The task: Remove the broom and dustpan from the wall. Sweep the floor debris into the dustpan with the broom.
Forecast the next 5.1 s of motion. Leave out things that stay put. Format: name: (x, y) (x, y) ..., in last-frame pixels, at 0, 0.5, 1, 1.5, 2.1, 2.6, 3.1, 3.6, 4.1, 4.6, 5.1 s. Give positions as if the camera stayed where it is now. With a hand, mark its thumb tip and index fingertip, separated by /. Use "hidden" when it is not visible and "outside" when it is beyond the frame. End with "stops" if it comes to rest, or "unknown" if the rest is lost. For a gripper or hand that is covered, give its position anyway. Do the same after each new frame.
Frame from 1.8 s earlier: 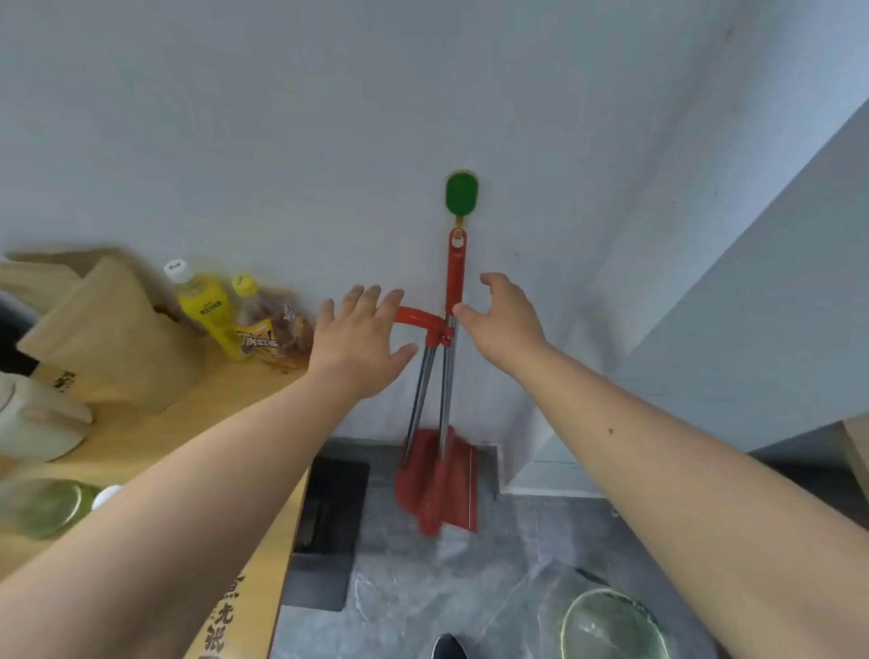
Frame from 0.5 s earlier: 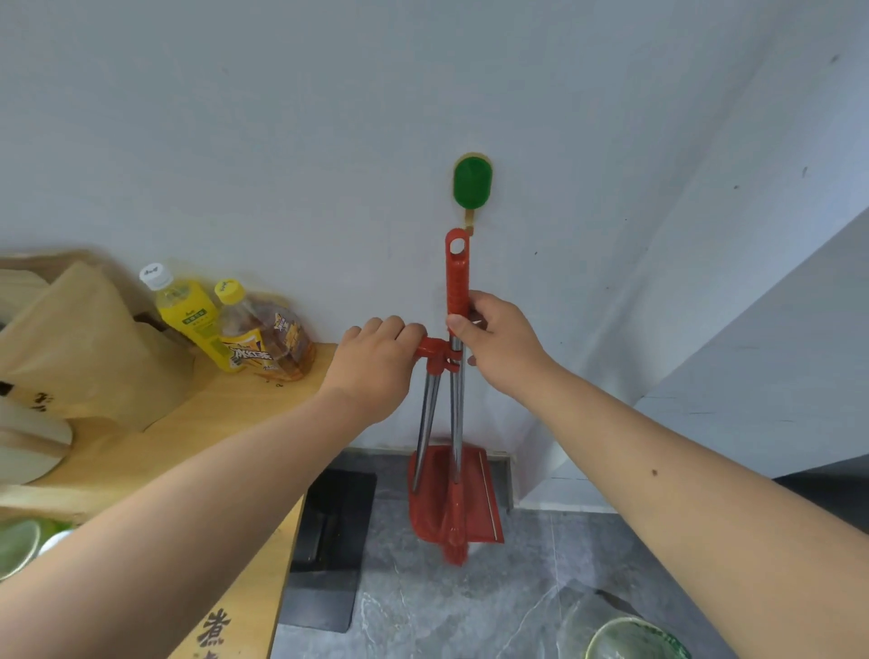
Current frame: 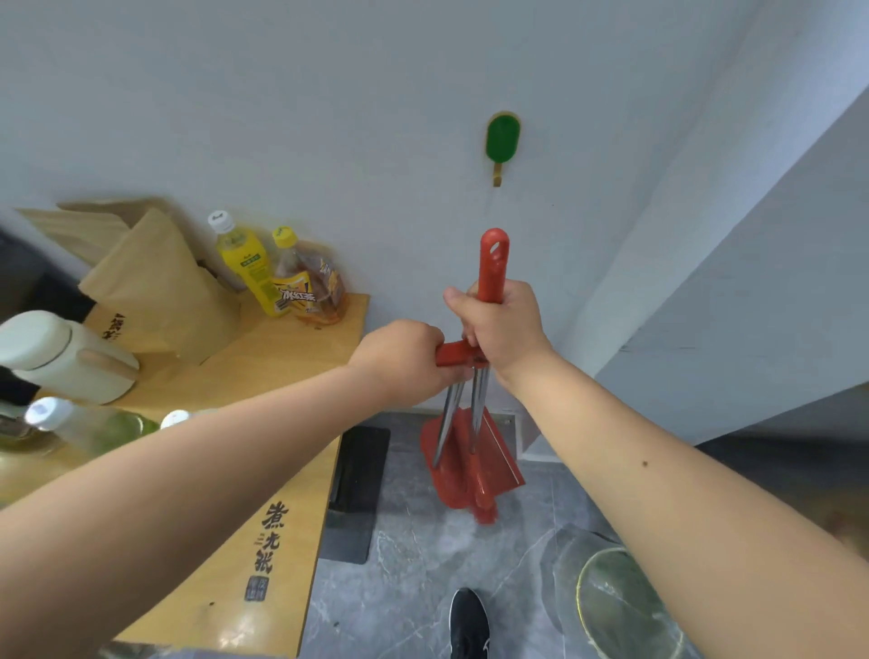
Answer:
red broom with metal handle: (479, 394) (481, 406) (405, 625) outside outside hidden hidden hidden hidden hidden hidden
red long-handled dustpan: (452, 452) (400, 588) outside outside outside hidden hidden hidden hidden hidden hidden
left hand: (471, 362)/(425, 372) (431, 411)/(362, 421) (367, 554)/(289, 557) outside outside unknown
right hand: (446, 293)/(468, 319) (478, 227)/(513, 227) (360, 398)/(442, 460) outside outside unknown

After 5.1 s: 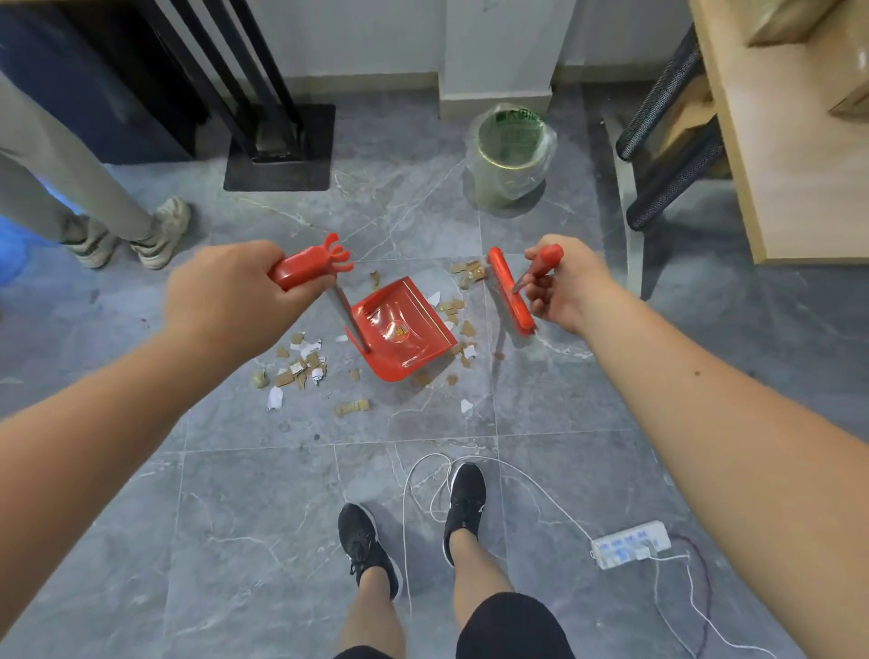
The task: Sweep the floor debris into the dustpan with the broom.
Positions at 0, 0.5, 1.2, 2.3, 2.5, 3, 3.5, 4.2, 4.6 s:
red broom with metal handle: (519, 287) (519, 265) (512, 233) (369, 349) (337, 371) (328, 359) (333, 278) (233, 325) (216, 374)
red long-handled dustpan: (391, 329) (404, 311) (430, 274) (268, 356) (231, 382) (194, 400) (210, 358) (97, 416) (43, 459)
pile of paper and cardboard scraps: (441, 347) (441, 347) (441, 347) (328, 325) (297, 351) (281, 366) (281, 366) (221, 359) (208, 387)
left hand: (334, 271)/(269, 300) (369, 264)/(319, 272) (391, 245)/(347, 250) (226, 339)/(184, 362) (188, 363)/(143, 386) (156, 364)/(108, 391) (182, 320)/(143, 339) (54, 389)/(2, 424) outside
right hand: (533, 264)/(533, 267) (527, 243)/(530, 244) (516, 252)/(516, 247) (385, 395)/(377, 389) (352, 426)/(348, 417) (339, 418)/(336, 402) (343, 309)/(337, 307) (258, 349)/(249, 350) (255, 397)/(251, 397)

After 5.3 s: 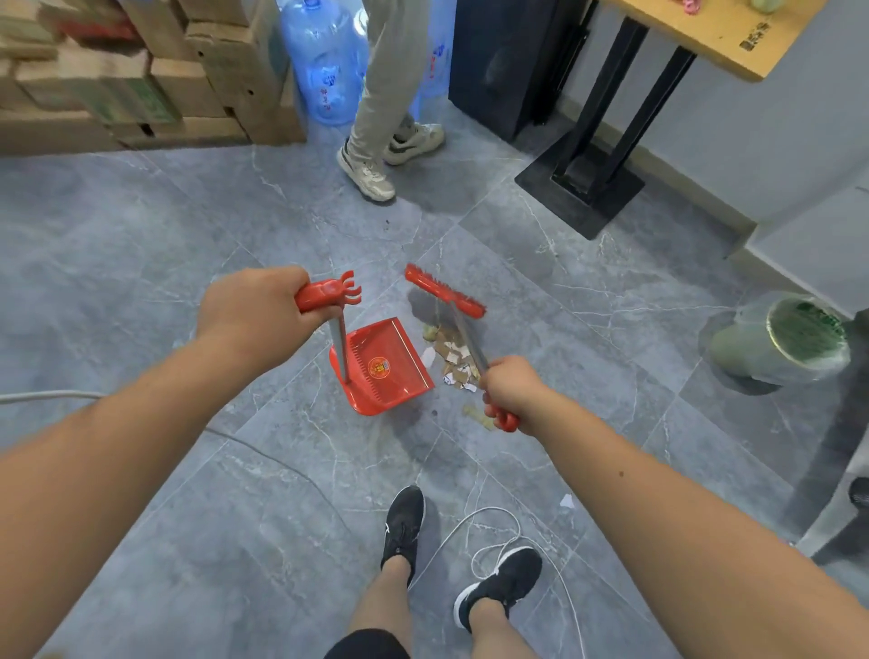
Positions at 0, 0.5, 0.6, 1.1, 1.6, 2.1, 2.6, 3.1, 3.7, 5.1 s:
red broom with metal handle: (467, 337) (391, 344) (389, 347) (447, 358) (521, 388) (589, 429) (645, 438) (766, 462) outside (808, 587)
red long-handled dustpan: (375, 367) (299, 387) (290, 387) (358, 365) (445, 378) (527, 399) (584, 422) (688, 456) (789, 540) (845, 579)
left hand: (339, 304)/(294, 310) (266, 329)/(218, 339) (261, 332)/(213, 343) (340, 317)/(290, 323) (432, 318)/(389, 316) (523, 338)/(483, 330) (587, 347)/(545, 339) (740, 380)/(701, 360) (864, 465)/(821, 433) outside/(859, 488)
right hand: (493, 389)/(482, 386) (420, 369)/(419, 368) (420, 367)/(416, 366) (478, 373)/(474, 371) (560, 408)/(555, 407) (632, 461)/(627, 464) (692, 457)/(680, 453) (821, 476)/(821, 474) outside (791, 614)/(781, 590)

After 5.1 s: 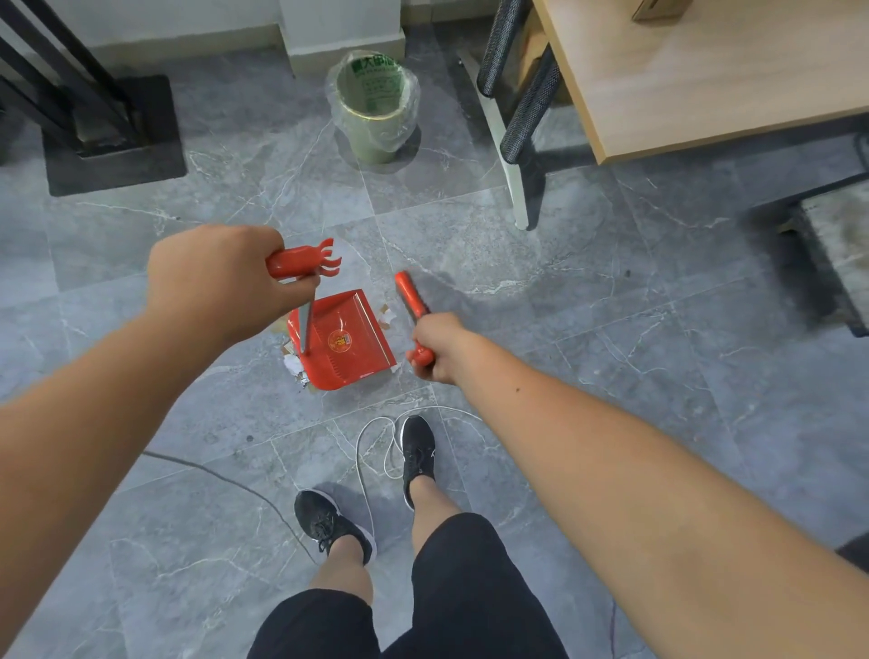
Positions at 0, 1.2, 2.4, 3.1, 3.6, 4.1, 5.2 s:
red broom with metal handle: (418, 312) (295, 414) (126, 556) (197, 534) (256, 451) (254, 408) (77, 363)
red long-handled dustpan: (335, 338) (33, 551) outside outside (50, 646) (73, 585) outside
pile of paper and cardboard scraps: (295, 356) (295, 356) (295, 356) (295, 356) (295, 356) (170, 432) (125, 394)
left hand: (311, 271)/(258, 284) outside outside outside outside outside outside
right hand: (425, 340)/(412, 331) (321, 421)/(312, 416) (168, 536)/(160, 544) (231, 489)/(238, 502) (287, 416)/(295, 425) (283, 374)/(289, 383) (119, 363)/(101, 362)

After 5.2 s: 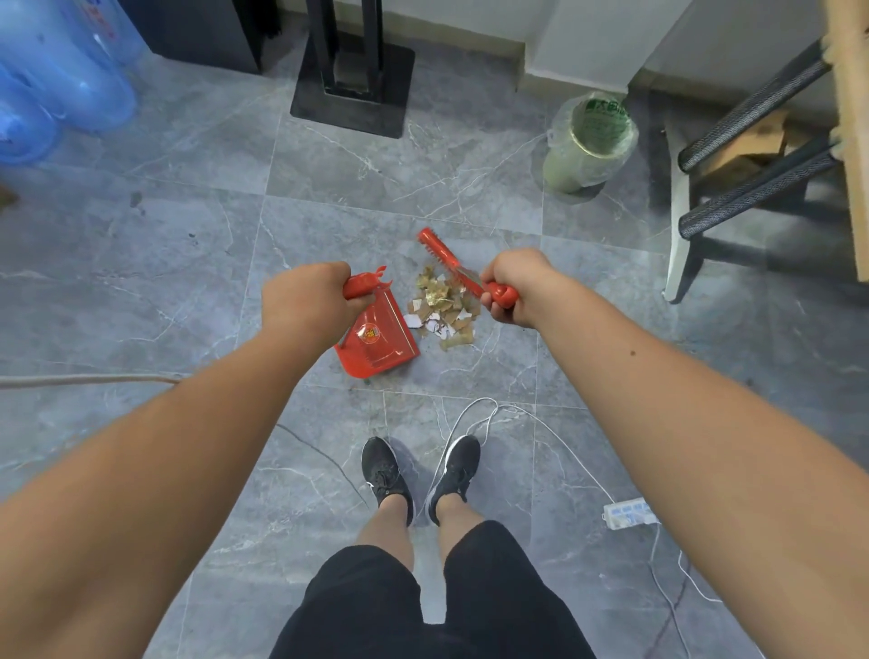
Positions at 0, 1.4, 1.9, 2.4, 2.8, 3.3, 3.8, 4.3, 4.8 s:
red broom with metal handle: (464, 276) (479, 312) (457, 303) (440, 321) (422, 338) (452, 321) (478, 342) (448, 358) (399, 377)
red long-handled dustpan: (371, 333) (367, 347) (356, 341) (354, 342) (356, 345) (352, 347) (345, 346) (335, 365) (325, 371)
pile of paper and cardboard scraps: (443, 307) (443, 307) (430, 308) (405, 324) (384, 342) (370, 354) (370, 354) (370, 354) (339, 376)
left hand: (370, 287)/(336, 300) (350, 305)/(324, 313) (350, 302)/(320, 312) (340, 303)/(308, 315) (336, 304)/(304, 318) (333, 308)/(299, 321) (330, 315)/(288, 325) (312, 335)/(271, 341) (305, 348)/(266, 355)
right hand: (492, 289)/(487, 283) (497, 328)/(491, 321) (471, 328)/(464, 321) (469, 347)/(462, 345) (451, 362)/(452, 364) (494, 345)/(493, 346) (499, 357)/(498, 352) (459, 393)/(447, 376) (394, 423)/(395, 415)

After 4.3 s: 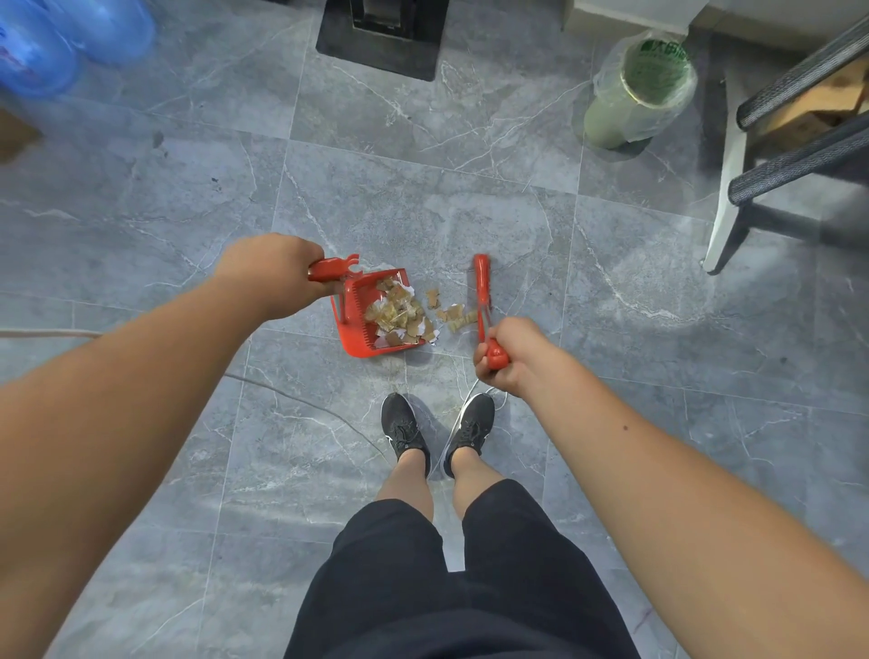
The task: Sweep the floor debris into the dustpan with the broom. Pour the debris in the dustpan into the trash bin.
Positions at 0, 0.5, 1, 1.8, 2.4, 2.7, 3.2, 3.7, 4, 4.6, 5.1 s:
red broom with metal handle: (485, 312) (433, 330) (391, 319) (405, 338) (460, 278) (542, 239) (776, 130) outside outside outside outside
red long-handled dustpan: (369, 312) (358, 318) (347, 321) (354, 320) (383, 294) (431, 209) outside outside outside outside outside
pile of paper and cardboard scraps: (401, 314) (382, 319) (344, 323) (358, 321) (398, 295) (461, 206) outside outside outside outside outside
left hand: (347, 280)/(305, 284) (339, 294)/(299, 299) (329, 293)/(287, 302) (308, 304)/(277, 307) (329, 253)/(295, 260) (372, 168)/(330, 178) outside outside outside outside outside
right hand: (494, 350)/(483, 331) (426, 376)/(428, 368) (406, 354)/(403, 353) (423, 384)/(419, 383) (479, 337)/(479, 337) (563, 297)/(564, 298) (771, 197)/(796, 186) outside outside outside outside

